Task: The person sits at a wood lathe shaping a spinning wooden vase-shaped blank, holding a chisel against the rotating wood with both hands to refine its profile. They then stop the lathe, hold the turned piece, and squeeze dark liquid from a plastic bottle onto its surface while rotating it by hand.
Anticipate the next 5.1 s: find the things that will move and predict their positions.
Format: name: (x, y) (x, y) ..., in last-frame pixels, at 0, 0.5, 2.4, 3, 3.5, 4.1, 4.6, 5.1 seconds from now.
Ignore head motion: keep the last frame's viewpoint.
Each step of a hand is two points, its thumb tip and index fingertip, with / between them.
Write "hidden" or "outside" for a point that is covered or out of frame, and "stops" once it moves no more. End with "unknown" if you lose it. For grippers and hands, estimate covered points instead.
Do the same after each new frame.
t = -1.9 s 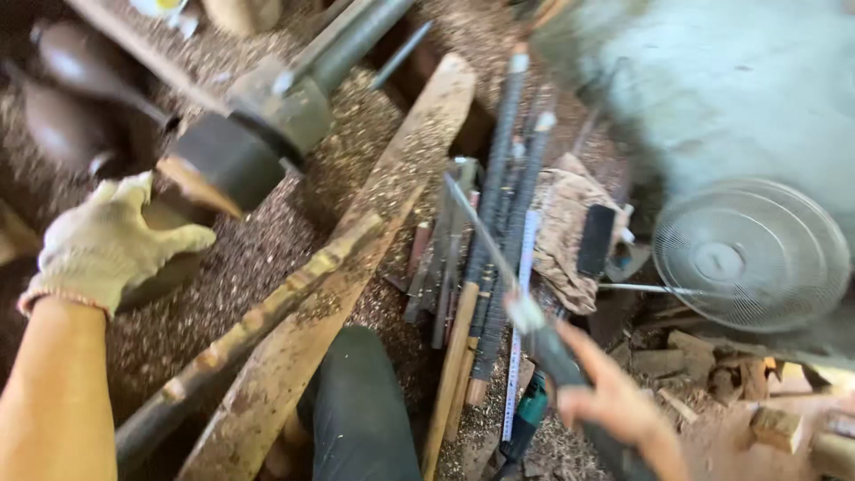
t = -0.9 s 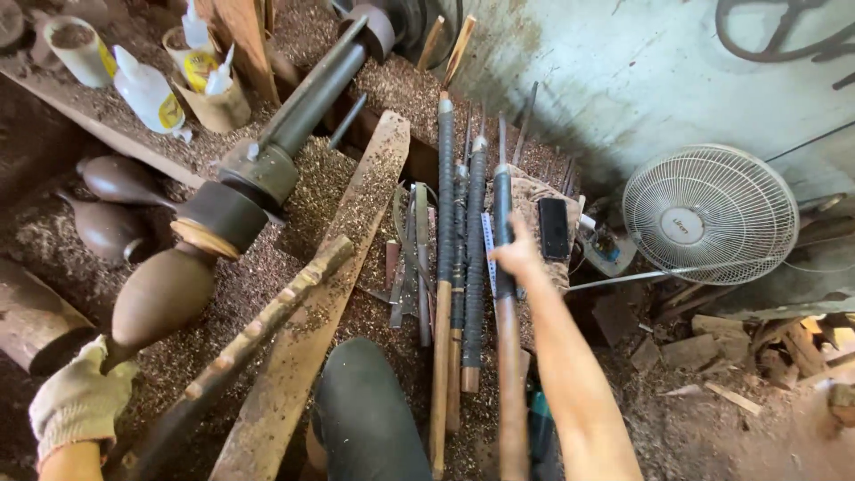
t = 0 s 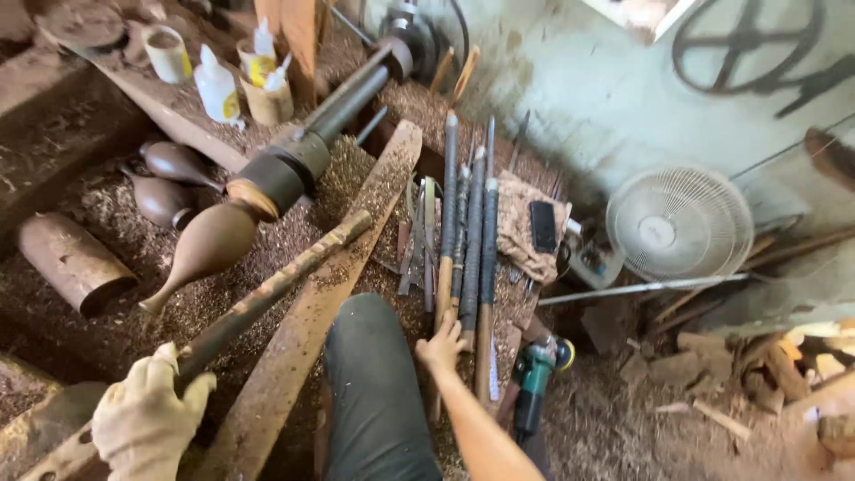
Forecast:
chisel with metal ferrule and wooden wedge: hidden hidden hidden hidden (443, 368) (409, 378) (348, 339) (359, 332)
notched tool rest bar with holes: (211, 345) (188, 364) (217, 346) (211, 357) (211, 357) (176, 385) (158, 377) (158, 377)
wooden vase-shaped blank: (211, 243) (211, 243) (211, 243) (237, 234) (210, 233) (239, 238) stops
left hand: (207, 384)/(159, 353) (195, 381)/(151, 365) (204, 322)/(155, 329) (262, 245)/(214, 199) (232, 267)/(175, 234) (253, 318)/(251, 292) (294, 302)/(285, 291) (295, 302)/(287, 294)
right hand: (423, 345)/(451, 308) (448, 331)/(459, 319) unknown

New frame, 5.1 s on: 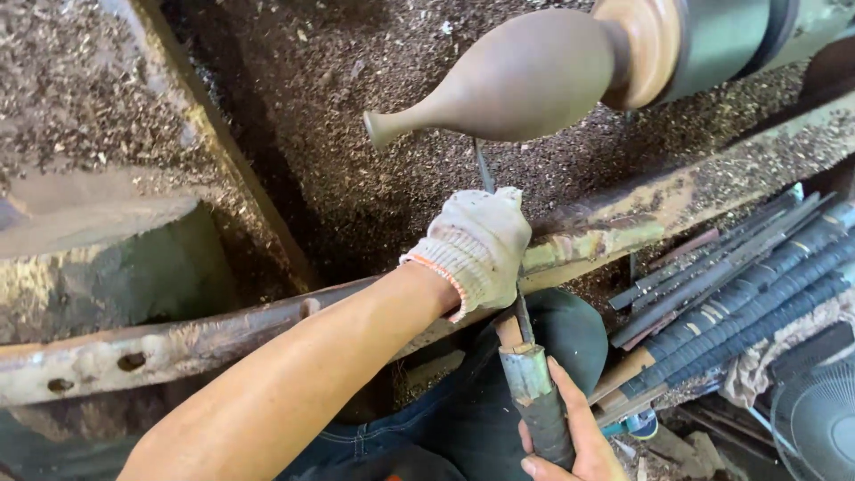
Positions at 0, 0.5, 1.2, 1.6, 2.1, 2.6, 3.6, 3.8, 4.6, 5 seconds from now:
chisel with metal ferrule and wooden wedge: (526, 369) (533, 366) (509, 380) (500, 378) (515, 371) (526, 360) (503, 394) (489, 378) (494, 367) (503, 367)
notched tool rest bar with holes: (327, 307) (327, 307) (327, 307) (327, 307) (327, 307) (327, 307) (380, 304) (363, 317) stops
left hand: (499, 270)/(497, 238) (504, 275)/(497, 243) (496, 282)/(498, 252) (494, 285)/(496, 251) (492, 283)/(491, 254) (494, 282)/(488, 244) (523, 254)/(502, 248) (489, 278)/(490, 258) (487, 298)/(489, 258) (488, 293)/(486, 265)
right hand: (524, 464)/(551, 364) (539, 456)/(555, 356) (499, 480)/(536, 370) (481, 473)/(529, 368) (511, 469)/(536, 359) (537, 453)/(544, 346) unknown

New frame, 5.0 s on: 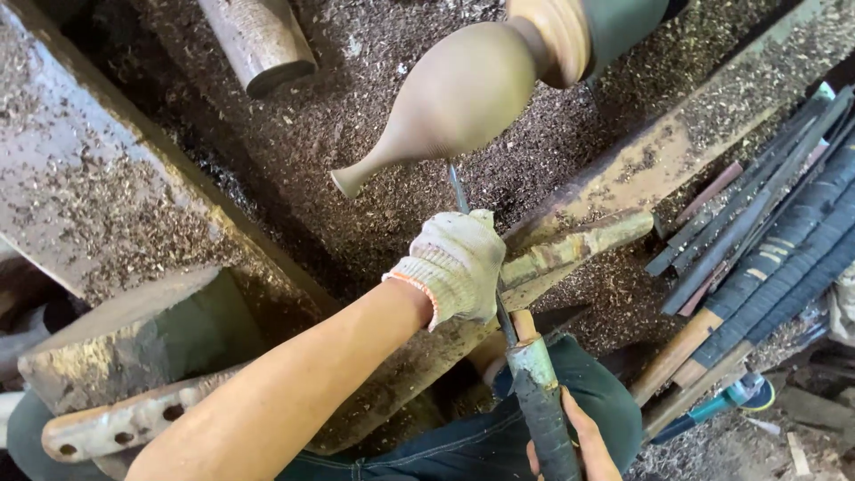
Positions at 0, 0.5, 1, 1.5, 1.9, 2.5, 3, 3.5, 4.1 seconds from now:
chisel with metal ferrule and wooden wedge: (530, 362) (537, 357) (549, 380) (509, 392) (507, 390) (524, 382) (526, 380) (508, 392) (522, 385)
left hand: (477, 289)/(472, 262) (472, 288)/(466, 263) (498, 223)/(476, 233) (458, 308)/(455, 267) (454, 299)/(455, 272) stops
right hand: (569, 388)/(532, 414) (577, 376)/(549, 386) unknown

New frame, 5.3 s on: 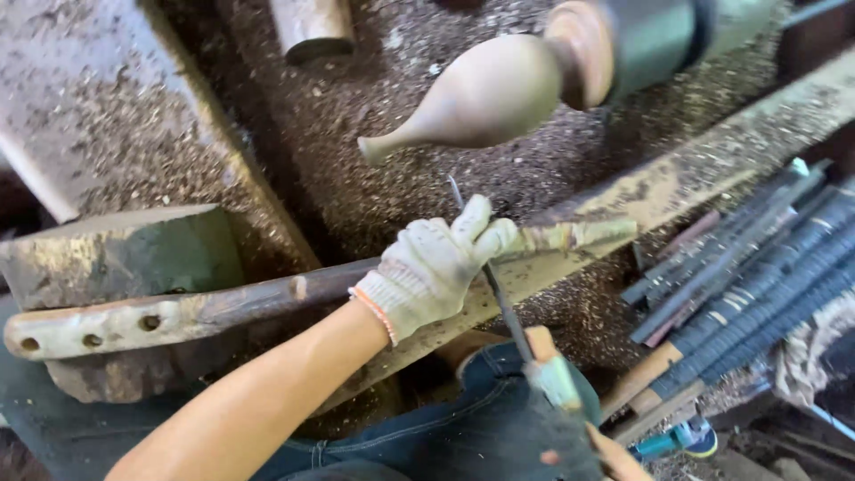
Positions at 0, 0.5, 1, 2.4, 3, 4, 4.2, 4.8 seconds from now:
chisel with metal ferrule and wooden wedge: (553, 383) hidden hidden (549, 355) (544, 355) (546, 357) (539, 355) (553, 387)
notched tool rest bar with holes: (321, 285) (321, 285) (321, 285) (321, 285) (321, 285) (321, 285) (321, 285) (362, 286)
wooden vase-shaped blank: (481, 94) (491, 99) (460, 88) stops
left hand: (470, 271)/(510, 227) (483, 149)/(435, 34) (361, 270)/(343, 170) (515, 274)/(505, 238) (515, 271)/(505, 241) (514, 270)/(507, 243) (514, 272)/(507, 244) (513, 263)/(553, 212)

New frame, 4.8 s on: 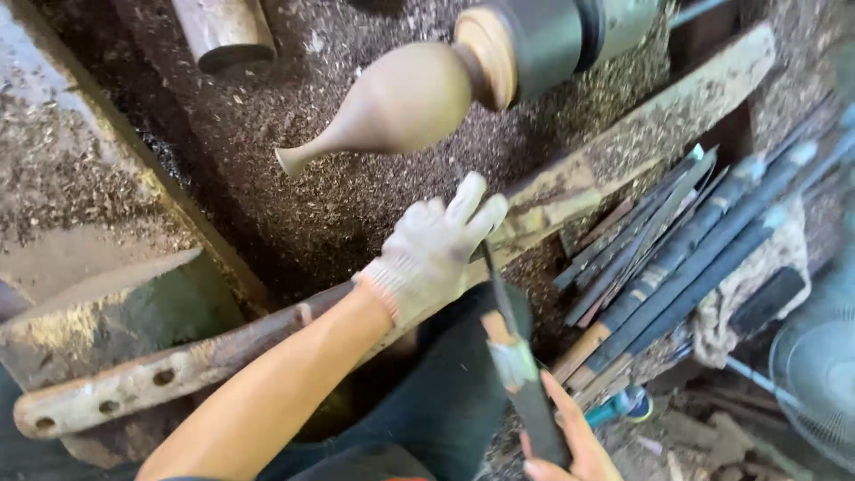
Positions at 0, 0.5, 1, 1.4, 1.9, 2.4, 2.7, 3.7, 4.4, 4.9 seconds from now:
chisel with metal ferrule and wooden wedge: (513, 363) (564, 309) (564, 280) (562, 283) (555, 293) (546, 300) (556, 295) (549, 298) (580, 288) (589, 273)
notched tool rest bar with holes: (321, 307) (336, 285) (360, 273) stops
left hand: (464, 260)/(496, 209) (493, 211)/(511, 178) (512, 229)/(489, 204) (514, 231)/(489, 206) (511, 230)/(492, 202) (506, 231)/(492, 201) (506, 229)/(493, 207) (507, 233)/(494, 208) (514, 200)/(512, 183) (513, 203)/(505, 191)
right hand: (529, 458)/(548, 374) (605, 410)/(594, 315) (631, 365)/(589, 278) (617, 365)/(586, 281) (600, 385)/(581, 299) (581, 391)/(573, 309) (597, 383)/(581, 298) (586, 388)/(578, 305) (630, 379)/(607, 301) (648, 339)/(619, 272)

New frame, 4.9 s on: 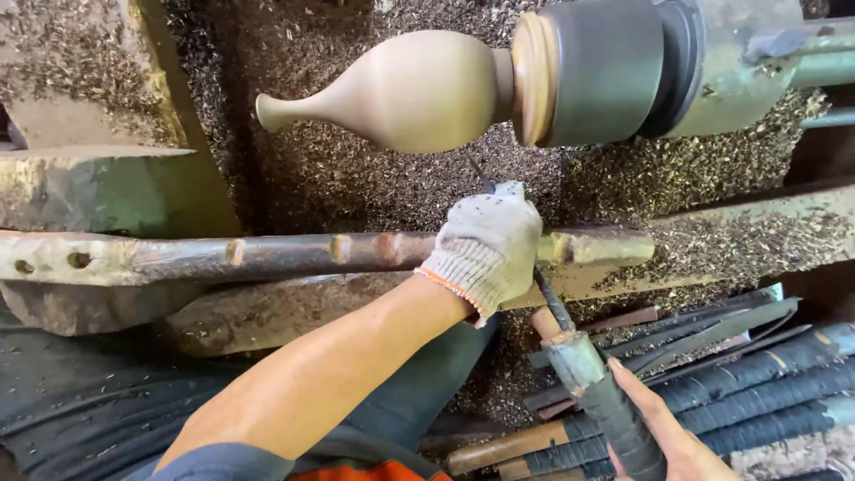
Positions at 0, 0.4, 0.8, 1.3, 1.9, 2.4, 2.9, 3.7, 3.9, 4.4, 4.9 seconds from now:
chisel with metal ferrule and wooden wedge: (574, 362) (562, 362) (556, 364) (548, 368) (544, 366) (541, 367) (532, 370) (498, 393) (497, 390) stops
left hand: (512, 250)/(510, 233) (515, 259)/(514, 231) (512, 256)/(515, 224) (512, 262)/(515, 215) (513, 260)/(516, 208) (510, 261)/(517, 211) (518, 254)/(527, 209) (487, 258)/(502, 236) stops
right hand: (619, 465)/(618, 375) (595, 476)/(603, 381) (574, 471)/(596, 382) (557, 470)/(582, 378) (550, 471)/(577, 377) (544, 470)/(574, 375) (528, 477)/(569, 382) (513, 476)/(522, 423) (531, 456)/(513, 423) (532, 410)/(488, 422) (529, 406)/(489, 426)

